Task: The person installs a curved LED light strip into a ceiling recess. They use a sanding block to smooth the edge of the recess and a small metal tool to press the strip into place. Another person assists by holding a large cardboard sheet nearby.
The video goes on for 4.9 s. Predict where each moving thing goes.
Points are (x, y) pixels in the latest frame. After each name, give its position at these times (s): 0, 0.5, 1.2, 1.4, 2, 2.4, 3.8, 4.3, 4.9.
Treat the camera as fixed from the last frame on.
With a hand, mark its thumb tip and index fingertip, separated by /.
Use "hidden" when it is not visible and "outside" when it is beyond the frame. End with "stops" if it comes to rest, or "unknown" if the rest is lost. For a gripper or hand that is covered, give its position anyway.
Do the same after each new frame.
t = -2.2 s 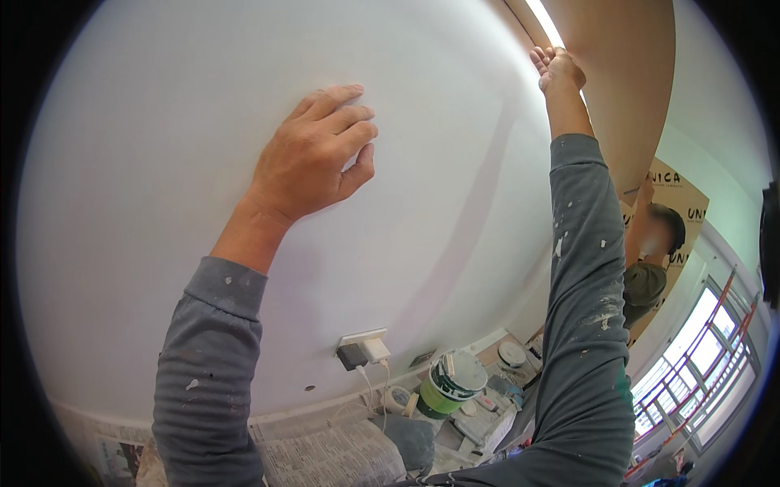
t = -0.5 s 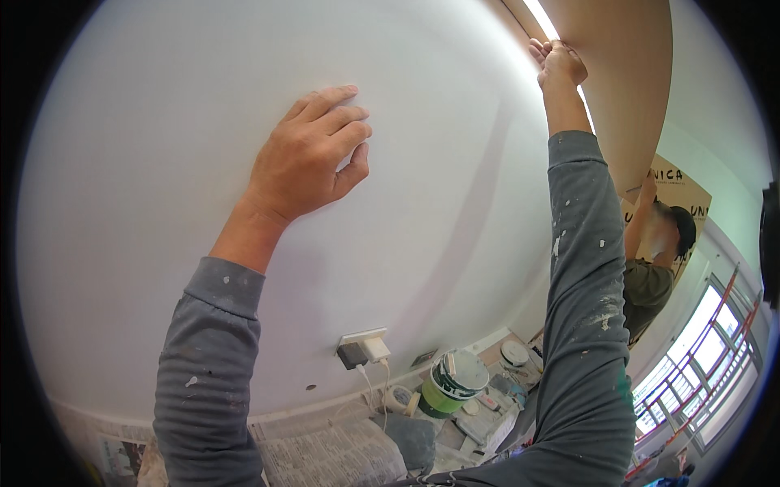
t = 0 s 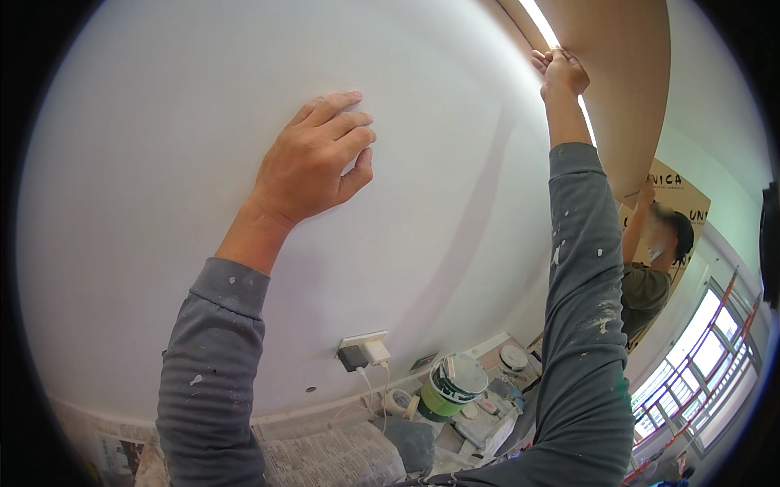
small thin metal blade tool: (556, 49) (553, 49) (555, 52) (556, 44) (515, 239) (439, 350) (428, 357) (426, 360) (434, 344)
thin strip of masking tape: hidden hidden hidden hidden hidden hidden outside outside (489, 6)
right hand: (553, 49)/(550, 50) (553, 48)/(547, 51) (554, 49)/(547, 53) (555, 44)/(548, 47) (522, 244)/(512, 243) (447, 353)/(437, 356) (432, 361)/(427, 362) (430, 363)/(425, 365) (443, 347)/(432, 348)

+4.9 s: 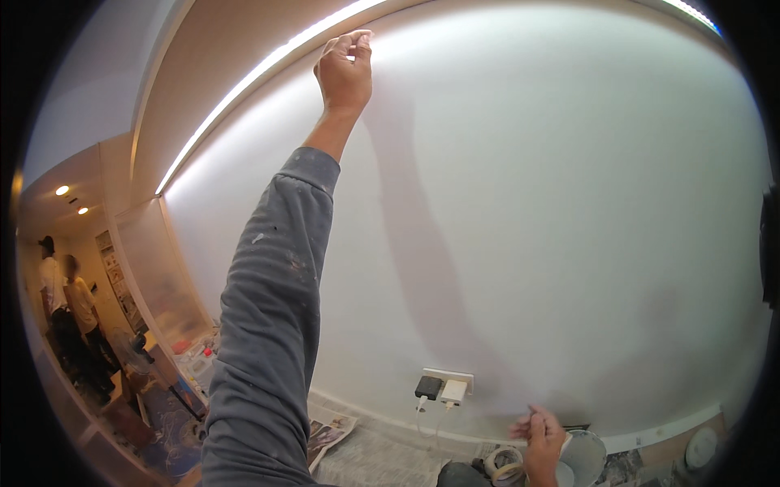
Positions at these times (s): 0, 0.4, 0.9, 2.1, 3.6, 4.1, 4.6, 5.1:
small thin metal blade tool: (531, 408) (469, 90) hidden hidden hidden hidden hidden hidden
left hand: (367, 37)/(367, 36) (358, 76)/(359, 102) (370, 94)/(366, 96) stops
right hand: (537, 415)/(530, 412) (496, 100)/(497, 102) outside outside outside/(421, 8) outside/(422, 9) stops

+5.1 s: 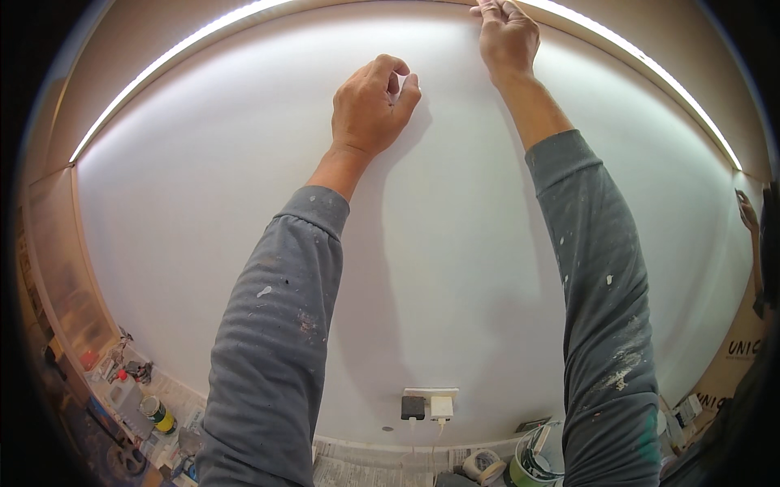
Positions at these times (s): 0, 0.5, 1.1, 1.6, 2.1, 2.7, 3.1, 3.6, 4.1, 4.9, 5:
small thin metal blade tool: hidden hidden hidden hidden hidden (501, 9) (548, 80) (540, 77) (549, 85) (539, 82) (547, 87)
thin strip of masking tape: hidden hidden hidden hidden hidden hidden (506, 14) (513, 18) (514, 14) (531, 28) (533, 30)
left hand: (411, 79)/(403, 78) (412, 79)/(404, 79) (411, 80)/(404, 77) (412, 80)/(404, 78) (413, 82)/(403, 80) (409, 75)/(405, 57) (497, 10)/outside (504, 13)/outside (509, 15)/outside (500, 23)/outside (517, 32)/(501, 4)
right hand: (488, 8)/(480, 16) (494, 5)/(483, 13) (491, 9)/(479, 17) (491, 8)/(478, 16) (490, 8)/(476, 16) (508, 21)/(500, 22) (557, 90)/(545, 90) (557, 92)/(543, 92) stops

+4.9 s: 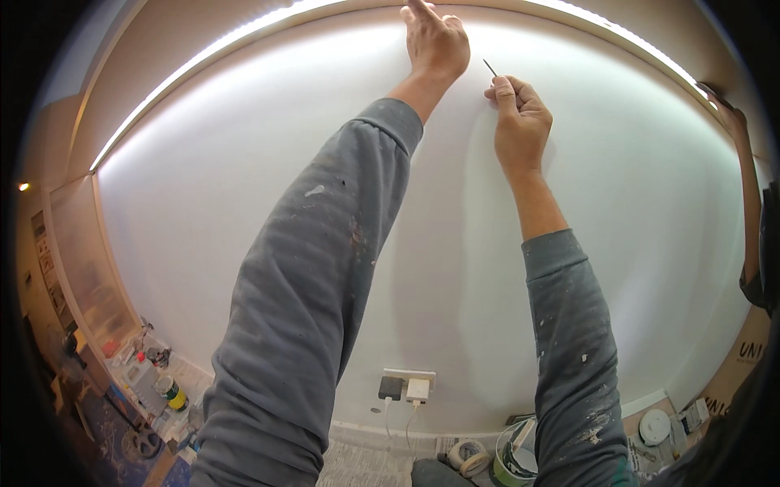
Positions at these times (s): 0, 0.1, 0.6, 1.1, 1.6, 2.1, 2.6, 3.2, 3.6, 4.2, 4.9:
small thin metal blade tool: (491, 69) (500, 74) (503, 73) (504, 72) (507, 77) (505, 79) (502, 81) (504, 86) (503, 88) stops
thin strip of masking tape: (485, 18) (488, 19) (495, 15) (475, 20) (453, 3) hidden hidden (464, 5) (459, 28) (377, 1) hidden
left hand: (453, 19)/outside (469, 24)/outside (473, 22)/(463, 4) (468, 18)/outside (452, 1)/outside outside outside (468, 8)/(461, 7) (475, 24)/(479, 54) outside/(388, 5) outside/(369, 6)
right hand: (503, 81)/(497, 82) (506, 82)/(499, 84) (512, 84)/(503, 86) (513, 82)/(503, 84) (518, 88)/(507, 91) (515, 92)/(503, 93) (513, 95)/(502, 96) (514, 99)/(503, 101) (513, 101)/(503, 101) (512, 103)/(502, 105) (512, 104)/(504, 107)

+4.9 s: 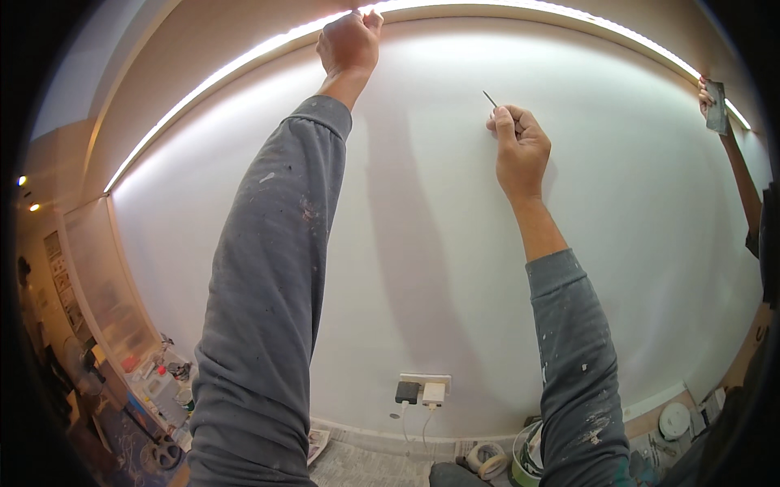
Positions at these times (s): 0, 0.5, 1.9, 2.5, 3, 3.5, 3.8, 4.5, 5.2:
small thin metal blade tool: (491, 100) (493, 100) (495, 104) (489, 102) (392, 10) (392, 9) (395, 12) (389, 12) hidden
left hand: (379, 12)/(357, 26) (355, 19)/(338, 30) (356, 19)/(354, 24) (374, 20)/(371, 22) (388, 59)/(381, 66) (388, 66)/(385, 68) stops
right hand: (501, 110)/(493, 113) (502, 111)/(495, 114) (502, 113)/(495, 116) (500, 113)/(493, 116) (400, 12)/(407, 14) (403, 10)/outside (406, 15)/(410, 9) (409, 19)/(413, 18) (407, 17)/(415, 27)

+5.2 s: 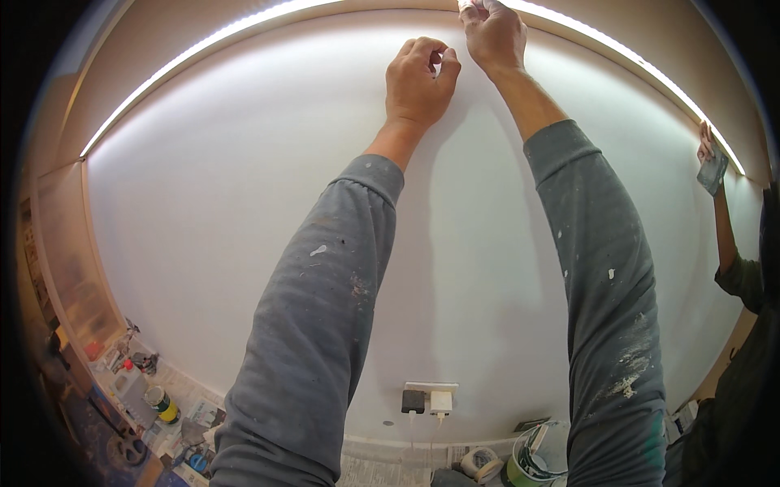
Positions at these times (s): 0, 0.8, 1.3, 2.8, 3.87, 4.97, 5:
small thin metal blade tool: hidden hidden hidden (447, 1) (484, 52) stops
thin strip of masking tape: hidden hidden hidden (411, 51) (400, 0) (298, 25) (295, 26)
left hand: (452, 53)/(445, 53) (452, 52)/(445, 53) (451, 52)/(443, 53) (430, 38)/(424, 40) (415, 6)/(404, 9) (280, 48)/(276, 55) (274, 52)/(270, 59)
right hand: (474, 8)/(477, 20) (474, 5)/outside (469, 4)/outside (464, 7)/(467, 14) (494, 64)/(488, 66) (495, 59)/(491, 61) (496, 59)/(492, 61)

